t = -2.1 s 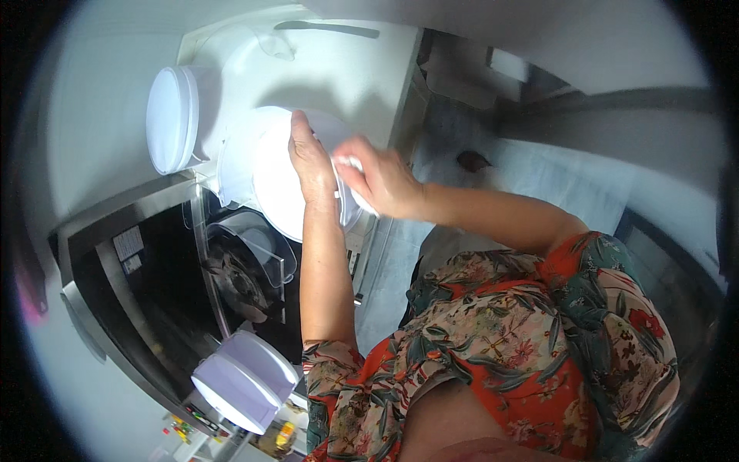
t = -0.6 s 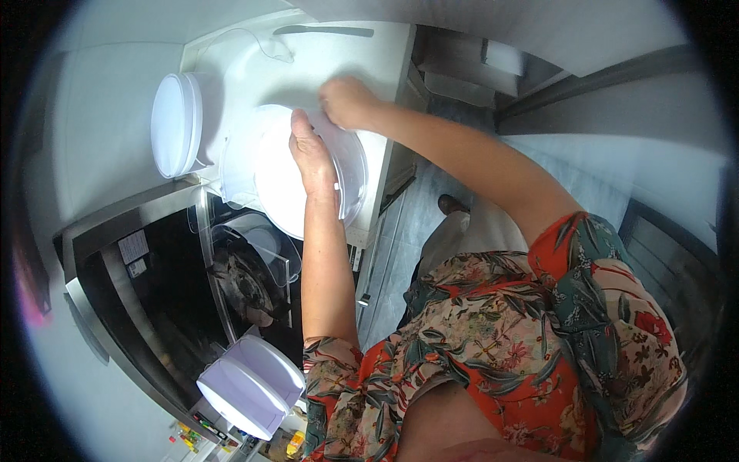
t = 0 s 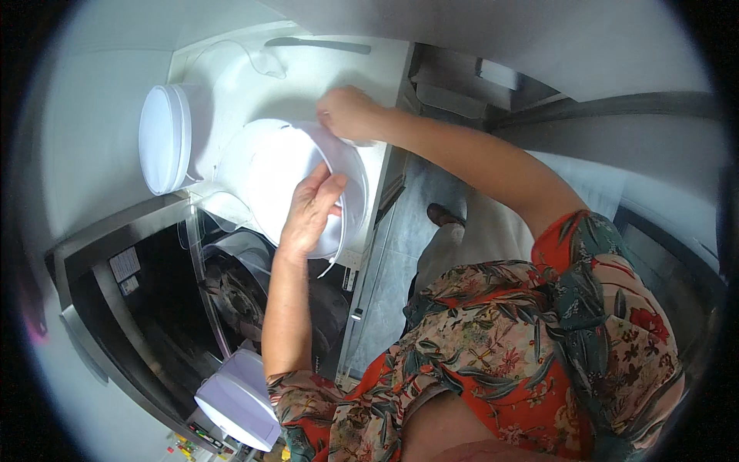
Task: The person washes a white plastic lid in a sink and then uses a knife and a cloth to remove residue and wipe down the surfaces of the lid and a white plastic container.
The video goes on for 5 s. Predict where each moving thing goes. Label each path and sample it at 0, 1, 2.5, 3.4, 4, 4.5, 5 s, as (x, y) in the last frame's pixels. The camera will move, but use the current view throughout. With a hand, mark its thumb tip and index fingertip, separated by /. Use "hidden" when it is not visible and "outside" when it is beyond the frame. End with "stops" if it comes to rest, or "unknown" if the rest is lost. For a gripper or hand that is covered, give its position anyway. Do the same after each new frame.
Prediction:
round white plastic container tier: (303, 187) (293, 189) (256, 224) (242, 350) stops
small crumpled white tissue: (322, 122) (348, 177) (382, 175) (366, 334) (340, 416) (313, 439) (282, 416)
tan patterned cloth: hidden hidden hidden (286, 430) (286, 430) (285, 418) (257, 414)
left hand: (342, 179)/(344, 162) (335, 200)/(333, 162) (353, 150)/(338, 114) (372, 325)/(366, 321) (344, 408)/(339, 407) (321, 431)/(316, 430) (284, 411)/(279, 410)
right hand: (326, 121)/(324, 122) (348, 167)/(349, 166) (374, 156)/(379, 157) (366, 316)/(362, 319) (311, 385)/(308, 388) (282, 395)/(279, 397) (248, 385)/(254, 384)

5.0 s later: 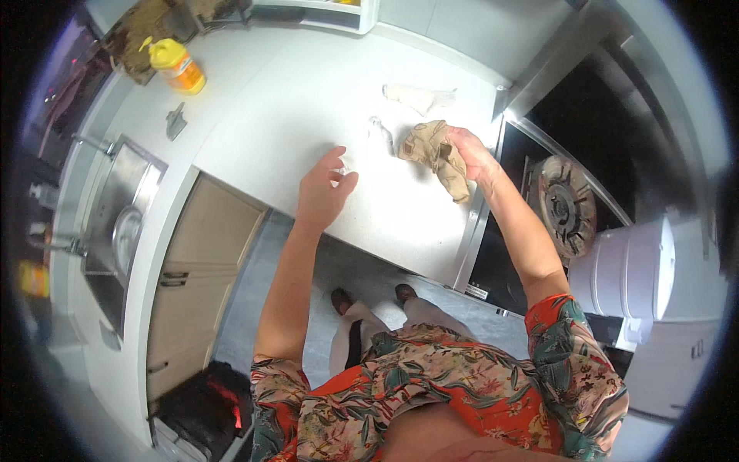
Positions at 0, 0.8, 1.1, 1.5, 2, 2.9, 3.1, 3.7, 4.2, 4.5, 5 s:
round white plastic container tier: (628, 366) (628, 366) (628, 366) (628, 366) (628, 366) (572, 181) (583, 182) (571, 177) (577, 178) (598, 194) (598, 192)
small crumpled white tissue: (343, 169) (378, 132) (378, 132) (378, 132) hidden hidden hidden hidden hidden hidden hidden
tan patterned cloth: (434, 155) (490, 201) (529, 230) (539, 277) (566, 265) (592, 200) (568, 217) (603, 219) (601, 213) (596, 219) (559, 223)
left hand: (352, 176)/(344, 154) (451, 193)/(462, 200) (491, 214)/(497, 217) (506, 258)/(504, 261) (561, 219)/(561, 211) (559, 189)/(538, 179) (557, 179)/(546, 182) (536, 188)/(544, 180) (535, 194)/(541, 185) (525, 189)/(540, 180) (535, 190)/(547, 180)
right hand: (439, 131)/(426, 136) (499, 210)/(492, 214) (529, 237)/(515, 235) (542, 291)/(535, 285) (554, 279)/(552, 277) (556, 186)/(550, 183) (520, 213)/(539, 206) (563, 206)/(558, 202) (557, 209)/(555, 201) (552, 202)/(559, 194) (508, 217)/(523, 203)

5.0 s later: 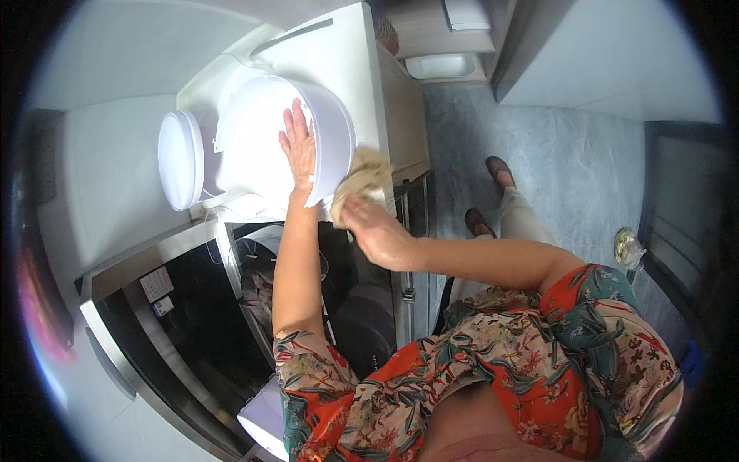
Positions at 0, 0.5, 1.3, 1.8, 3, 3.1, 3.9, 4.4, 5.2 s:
round white plastic container tier: (286, 143) (284, 150) (304, 178) (303, 235) (208, 270) (206, 274) (220, 272) (219, 287) (291, 173)
tan patterned cloth: (361, 181) (380, 125) (382, 139) (260, 141) (301, 125) (294, 127) (243, 197) (241, 237) (332, 91)
left hand: (334, 137)/(321, 111) (261, 151)/(249, 145) (264, 158)/(261, 158) (278, 175)/(262, 160) (276, 262)/(246, 262) (278, 263)/(248, 261) (269, 254)/(246, 251) (257, 257)/(241, 251) (306, 213)/(305, 210)
right hand: (357, 229)/(339, 206) (378, 111)/(379, 111) (368, 127)/(364, 130) (269, 146)/(266, 146) (331, 134)/(325, 128) (331, 134)/(323, 129) (300, 208)/(277, 220) (306, 227)/(295, 230) (305, 68)/(307, 84)

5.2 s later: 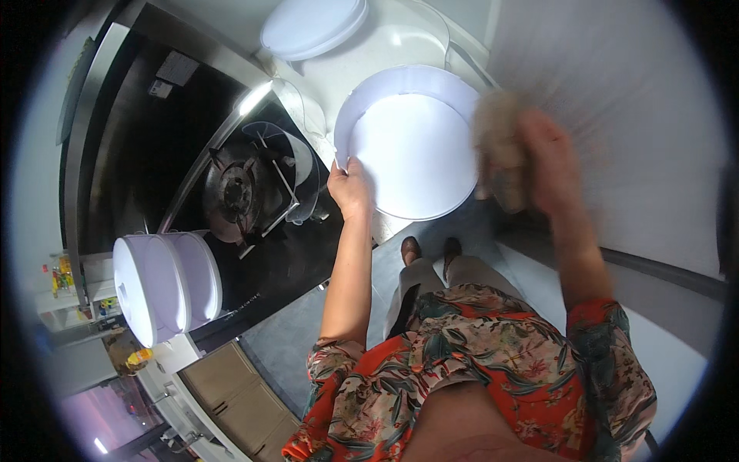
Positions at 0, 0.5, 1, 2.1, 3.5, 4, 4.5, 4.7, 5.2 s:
round white plastic container tier: (409, 141) (428, 135) (432, 135) (434, 140) (434, 138) (441, 139) (438, 135) (420, 143) (413, 128)
tan patterned cloth: (500, 148) (386, 119) (374, 103) (383, 142) (443, 85) (427, 93) (465, 111) (419, 160) (423, 137)
left hand: (353, 161)/(352, 158) (372, 160)/(359, 169) (372, 159)/(363, 170) (351, 162)/(341, 143) (374, 141)/(382, 109) (380, 148)/(387, 107) (373, 137)/(385, 101) (363, 122)/(380, 93) (430, 229)/(439, 210)
right hand: (512, 120)/(493, 123) (385, 151)/(377, 134) (380, 110)/(379, 107) (389, 160)/(381, 158) (448, 90)/(451, 85) (430, 98)/(430, 94) (461, 140)/(455, 129) (431, 177)/(422, 167) (426, 165)/(420, 148)

